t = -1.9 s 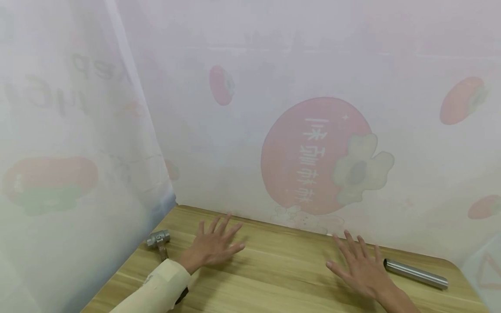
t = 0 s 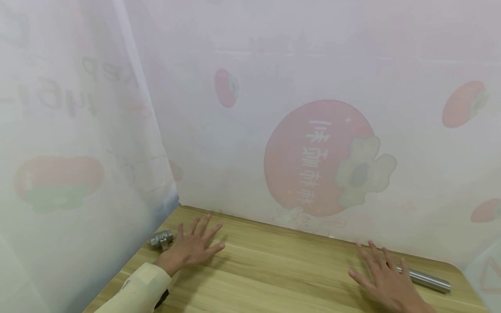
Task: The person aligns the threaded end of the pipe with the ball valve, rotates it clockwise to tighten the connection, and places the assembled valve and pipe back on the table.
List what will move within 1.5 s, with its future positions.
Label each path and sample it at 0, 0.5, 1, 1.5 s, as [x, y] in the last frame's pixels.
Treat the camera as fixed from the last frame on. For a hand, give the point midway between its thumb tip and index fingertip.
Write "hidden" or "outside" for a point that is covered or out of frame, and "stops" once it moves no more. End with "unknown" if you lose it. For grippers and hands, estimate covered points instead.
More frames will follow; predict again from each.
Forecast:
right hand: [342, 255] [348, 256] [352, 255] [357, 255]

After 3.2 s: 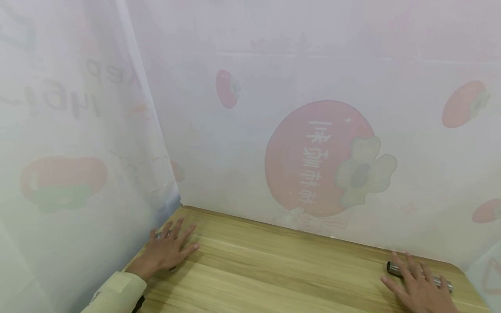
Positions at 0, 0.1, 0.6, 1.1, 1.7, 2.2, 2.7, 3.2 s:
left hand: [189, 233] [189, 233] [185, 231] [184, 232] [182, 232] [178, 233] [173, 232] [169, 231]
right hand: [374, 259] [376, 260] [381, 262] [387, 268] [389, 270] [392, 271] [383, 285] [384, 291]

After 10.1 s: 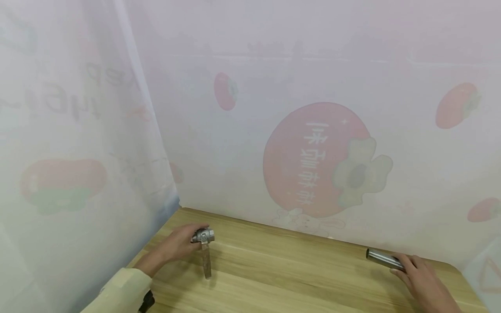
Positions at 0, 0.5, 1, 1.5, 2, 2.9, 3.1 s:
metal ball valve with lever handle: [204, 240] [207, 240] [209, 241] [210, 241] [210, 240] [214, 238] [215, 238]
threaded steel pipe: [395, 263] [396, 263] [393, 261] [391, 260] [387, 260] stops
left hand: [198, 234] [200, 234] [203, 235] [204, 235] [205, 234] [207, 232] [208, 231]

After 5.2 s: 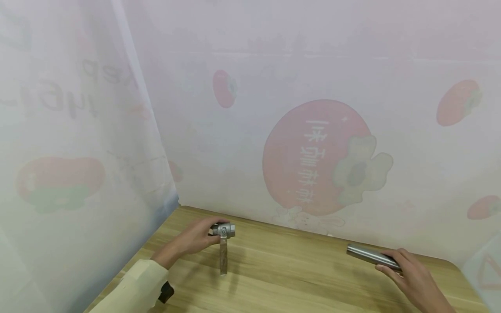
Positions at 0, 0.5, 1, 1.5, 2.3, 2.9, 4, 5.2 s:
metal ball valve with lever handle: [223, 235] [227, 236] [229, 237] [231, 237] [236, 240] [239, 241] [244, 243] [250, 247]
threaded steel pipe: [377, 258] [374, 259] [372, 259] [369, 259] [369, 257] [369, 258] [365, 258] [359, 259]
left hand: [218, 229] [221, 230] [223, 231] [225, 231] [229, 232] [233, 233] [238, 236] [244, 240]
right hand: [366, 258] [363, 258] [362, 258] [360, 257] [359, 255] [358, 254] [355, 254] [350, 254]

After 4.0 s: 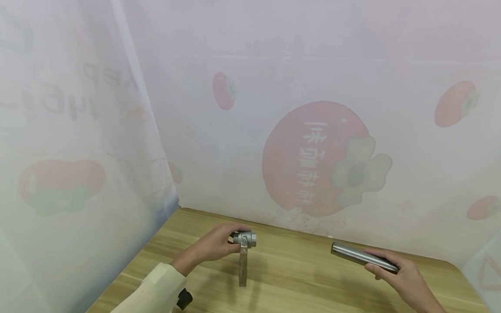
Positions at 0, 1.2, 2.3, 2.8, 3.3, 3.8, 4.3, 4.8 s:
metal ball valve with lever handle: [244, 244] [250, 249] [255, 250] [256, 250] [260, 252] [262, 253] stops
threaded steel pipe: [365, 259] [359, 259] [356, 260] [353, 260] [351, 260] [349, 260] stops
left hand: [238, 237] [244, 241] [248, 241] [250, 242] [253, 244] [256, 245] [258, 246] [259, 248]
right hand: [355, 255] [350, 255] [346, 256] [343, 256] [341, 256] [341, 257] stops

